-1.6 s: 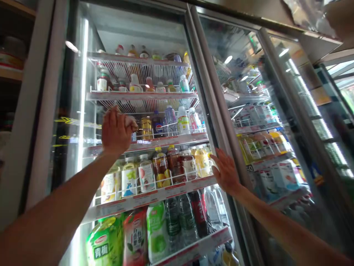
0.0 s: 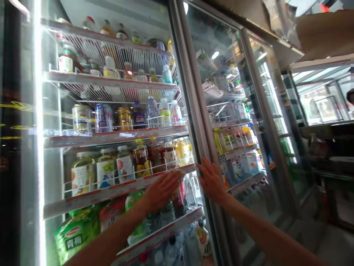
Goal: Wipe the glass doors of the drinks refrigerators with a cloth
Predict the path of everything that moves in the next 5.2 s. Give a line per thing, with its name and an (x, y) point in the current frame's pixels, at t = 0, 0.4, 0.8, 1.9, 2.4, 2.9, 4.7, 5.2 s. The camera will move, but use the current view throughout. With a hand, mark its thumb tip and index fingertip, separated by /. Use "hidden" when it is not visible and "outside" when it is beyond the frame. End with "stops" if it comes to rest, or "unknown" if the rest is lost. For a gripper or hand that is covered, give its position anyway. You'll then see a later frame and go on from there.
small beige cleaning cloth: (175, 183) (166, 160) (157, 117) (101, 40) (98, 49) hidden hidden hidden
left hand: (170, 186)/(177, 174) (158, 164)/(163, 154) (151, 119)/(154, 110) (107, 47)/(103, 38) (93, 59)/(92, 81) (122, 73)/(108, 84) unknown
right hand: (202, 176)/(196, 165) (185, 163)/(181, 152) (166, 99)/(165, 89) (146, 77)/(143, 64) unknown

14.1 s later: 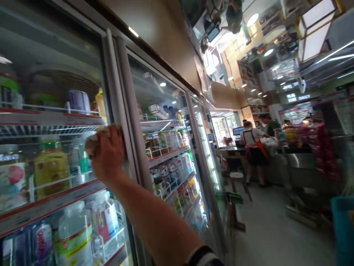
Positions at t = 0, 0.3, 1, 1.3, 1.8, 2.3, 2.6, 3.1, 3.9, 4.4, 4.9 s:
small beige cleaning cloth: (98, 144) (79, 146) outside hidden hidden hidden outside hidden hidden hidden outside
right hand: (81, 152)/(86, 137) (59, 153)/(61, 136) (83, 157)/(83, 147) (59, 175)/(50, 165) (78, 174)/(77, 156) (67, 179)/(69, 158) (65, 180)/(72, 159) (64, 182)/(73, 160) (67, 182)/(73, 162) (70, 183)/(72, 164) (92, 178)/(101, 158)

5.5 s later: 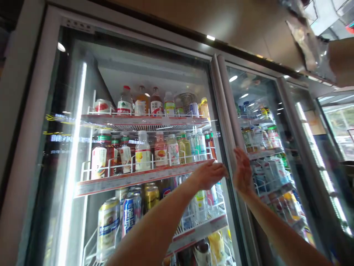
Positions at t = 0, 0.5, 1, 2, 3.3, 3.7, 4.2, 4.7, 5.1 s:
small beige cleaning cloth: (217, 172) (176, 141) (178, 192) (121, 182) (195, 160) (194, 142) (206, 151) (211, 135) (202, 125)
left hand: (216, 170)/(224, 167) (187, 159)/(194, 147) (162, 199)/(175, 188) (125, 202)/(134, 183) (196, 172)/(204, 161) (198, 157)/(203, 145) (205, 154)/(209, 142) (132, 160)/(115, 143) (124, 161)/(109, 143)
right hand: (239, 161)/(237, 149) (226, 166)/(223, 154) (196, 169)/(193, 157) (195, 169)/(193, 157) (217, 175)/(215, 161) (226, 173)/(225, 159) (224, 170)/(222, 155) (202, 139)/(204, 128) (185, 133)/(188, 121)

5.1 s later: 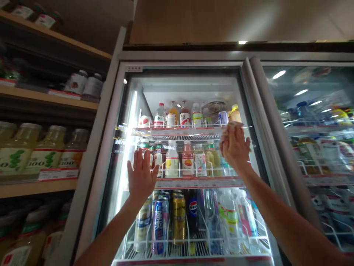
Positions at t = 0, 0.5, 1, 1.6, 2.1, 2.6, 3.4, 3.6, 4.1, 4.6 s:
small beige cleaning cloth: (230, 135) (187, 134) (163, 143) (162, 128) (135, 159) (209, 158) (242, 168) (190, 176) (228, 180) (215, 191)
left hand: (156, 166)/(146, 151) (147, 165)/(137, 150) (145, 165)/(137, 151) (110, 184)/(102, 167) (116, 172)/(107, 155) (166, 177)/(158, 159) (167, 182)/(158, 164) (167, 182)/(158, 165) (164, 192)/(156, 174) (160, 204)/(153, 186)
right hand: (211, 144)/(214, 131) (184, 144)/(184, 130) (172, 148)/(168, 135) (149, 146)/(146, 133) (139, 174)/(133, 160) (205, 169)/(204, 154) (221, 178)/(226, 162) (200, 187)/(198, 170) (215, 192)/(218, 177) (217, 204)/(222, 186)

